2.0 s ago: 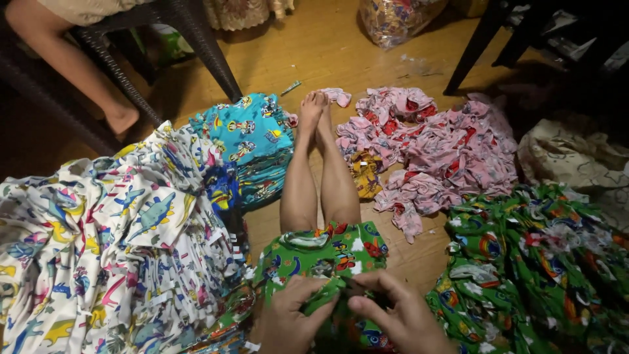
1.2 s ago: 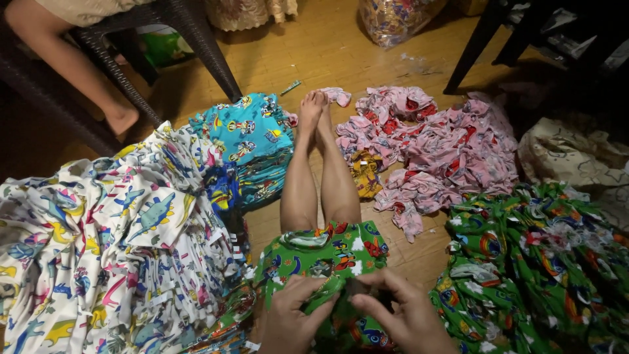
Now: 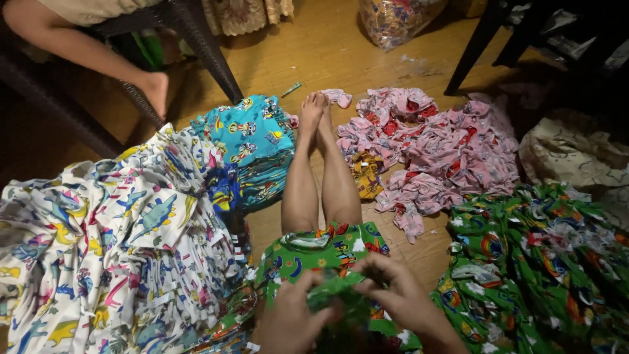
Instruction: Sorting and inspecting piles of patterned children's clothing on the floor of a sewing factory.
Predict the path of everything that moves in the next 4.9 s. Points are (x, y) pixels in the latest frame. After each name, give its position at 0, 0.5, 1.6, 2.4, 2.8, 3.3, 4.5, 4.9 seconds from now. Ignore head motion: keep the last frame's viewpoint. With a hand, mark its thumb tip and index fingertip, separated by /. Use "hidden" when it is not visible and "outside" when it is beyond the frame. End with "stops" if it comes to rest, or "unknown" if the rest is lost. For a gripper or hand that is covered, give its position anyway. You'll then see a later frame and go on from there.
green cartoon-print shirt: (339, 307) (330, 310) (310, 292) stops
left hand: (332, 314)/(326, 290) (315, 303)/(317, 292) (325, 295)/(309, 284) (327, 296)/(311, 285) (330, 295)/(312, 282) (326, 295)/(309, 284) (325, 294)/(309, 283) (325, 299)/(311, 290)
right hand: (358, 290)/(353, 279) (342, 285)/(337, 271) (341, 302)/(340, 279) (346, 297)/(344, 283) stops

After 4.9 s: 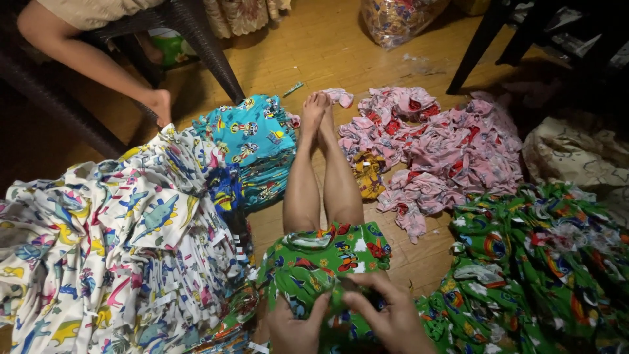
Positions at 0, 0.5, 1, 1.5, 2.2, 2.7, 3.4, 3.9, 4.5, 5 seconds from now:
green cartoon-print shirt: (314, 298) (318, 300) (323, 310) (332, 311) (341, 294) (318, 291) (310, 289) stops
black thread snips: (350, 285) (359, 283) (374, 273) (388, 262) (394, 249) (359, 273) (346, 283) (348, 286) stops
left hand: (326, 301)/(313, 292) (327, 302)/(316, 291) (228, 342)/(230, 345) (270, 259)/(314, 296) (311, 296)/(317, 282) (318, 287)/(315, 272) (321, 291)/(308, 277) (323, 293)/(311, 280) (323, 292)/(308, 274) (327, 295)/(315, 285)
right hand: (348, 300)/(348, 285) (353, 297)/(352, 279) (428, 239)/(426, 238) (366, 287)/(370, 272) (378, 254)/(373, 250) (342, 279)/(344, 266) (344, 299)/(342, 285) (350, 302)/(350, 286) stops

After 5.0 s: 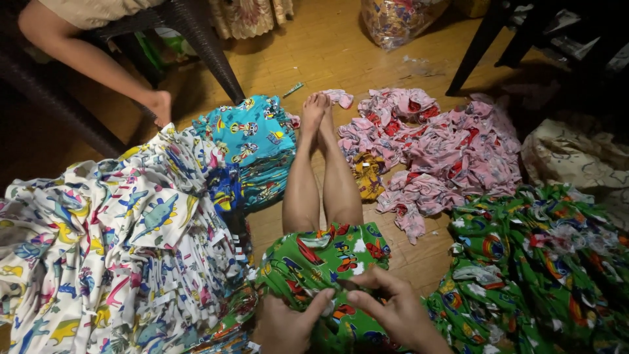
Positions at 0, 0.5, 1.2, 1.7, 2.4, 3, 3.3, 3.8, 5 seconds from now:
green cartoon-print shirt: (310, 290) (310, 289) (310, 289) (309, 290) (312, 291) (312, 291) (312, 291) (344, 287) (322, 249)
black thread snips: (352, 287) (350, 286) (350, 283) (349, 283) (349, 283) (347, 283) (345, 285) (479, 228) (397, 201)
left hand: (327, 294)/(315, 284) (321, 290)/(307, 273) (319, 286)/(301, 288) (317, 285)/(309, 278) (322, 289)/(317, 283) (320, 287)/(315, 289) (317, 283)/(308, 280) (312, 301)/(312, 273) (255, 232)/(262, 221)
right hand: (351, 299)/(351, 290) (350, 300)/(349, 288) (350, 300)/(351, 283) (348, 299)/(349, 282) (349, 297)/(347, 286) (346, 299)/(347, 285) (345, 299)/(346, 283) (442, 227)/(444, 234) (394, 212)/(392, 200)

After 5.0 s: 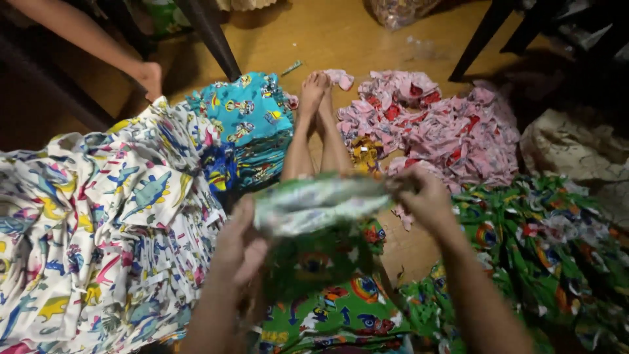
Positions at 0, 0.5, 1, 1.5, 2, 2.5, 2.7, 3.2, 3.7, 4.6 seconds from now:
green cartoon-print shirt: (319, 231) (343, 157) (340, 227) (304, 240) (316, 287) (324, 280) (331, 285) (353, 279) (330, 238) (330, 238)
black thread snips: (398, 185) hidden hidden hidden (378, 241) (389, 210) (387, 217) (362, 219) (362, 239) (361, 295)
left hand: (251, 212)/(258, 200) (194, 134)/(189, 123) (232, 171)/(249, 157) (257, 305)/(255, 260) (257, 254)/(258, 249) (243, 236)/(251, 241) (257, 243)/(242, 232) (294, 240)/(280, 218) (260, 285)/(259, 270) (270, 258)/(273, 250)
right hand: (394, 196)/(393, 184) (530, 133)/(527, 108) (490, 142)/(483, 135) (456, 258)/(444, 239) (382, 246)/(373, 241) (381, 214)/(387, 215) (388, 221)/(389, 208) (364, 231)/(361, 204) (475, 253)/(478, 256) (365, 307)/(341, 296)

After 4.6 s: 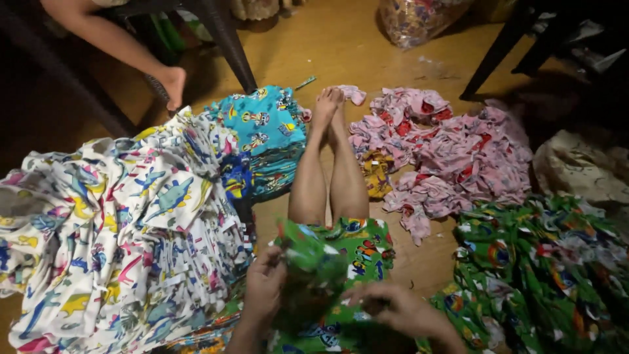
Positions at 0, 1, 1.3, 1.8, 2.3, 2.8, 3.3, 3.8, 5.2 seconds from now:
green cartoon-print shirt: (310, 275) (331, 301) (332, 302) (327, 302) (338, 291) (344, 299) (302, 278) (307, 279) (343, 297)
black thread snips: (374, 305) (359, 283) (352, 289) (374, 281) (386, 267) (379, 253) (385, 264) (359, 277) (440, 238)
left hand: (284, 265)/(287, 257) (313, 289)/(302, 265) (320, 290)/(310, 266) (322, 290)/(311, 265) (307, 287)/(318, 269) (326, 293)/(295, 277) (315, 291)/(311, 261) (316, 286)/(308, 270) (258, 338)/(272, 331)
right hand: (377, 317)/(353, 305) (358, 295)/(351, 269) (354, 302)/(345, 293) (363, 300)/(357, 269) (371, 265)/(369, 258) (359, 253)/(357, 247) (370, 274)/(377, 237) (354, 296)/(354, 276) (420, 233)/(415, 231)

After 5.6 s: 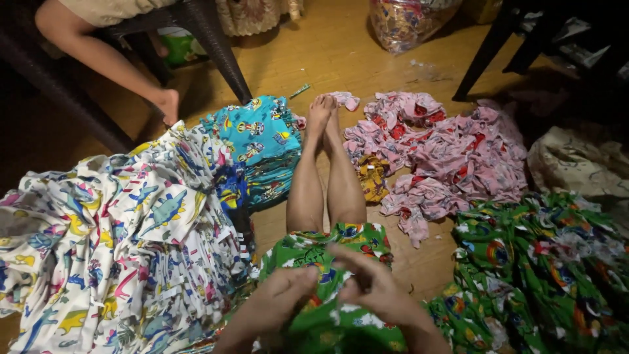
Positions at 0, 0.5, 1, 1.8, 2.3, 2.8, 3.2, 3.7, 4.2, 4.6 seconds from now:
green cartoon-print shirt: (329, 320) (317, 308) (335, 287) (307, 286) (308, 287) (306, 288) (351, 290) (342, 281) (330, 284) (326, 271)
black thread snips: (362, 280) (377, 272) (388, 254) (356, 288) (347, 284) (379, 276) (490, 246) (413, 231) (363, 296) (387, 255)
left hand: (311, 276)/(306, 305) (302, 282)/(306, 276) (317, 288)/(329, 278) (317, 287)/(307, 267) (324, 292)/(311, 275) (328, 293)/(320, 281) (308, 312)/(312, 284) (302, 250)/(294, 217) (308, 326)/(294, 318) (261, 263)/(274, 256)
right hand: (341, 292)/(333, 257) (348, 300)/(343, 253) (366, 263)/(361, 250) (353, 305)/(356, 279) (350, 296)/(351, 282) (361, 282)/(360, 266) (463, 235)/(461, 238) (407, 234)/(404, 216) (356, 315)/(361, 300) (372, 256)/(370, 255)

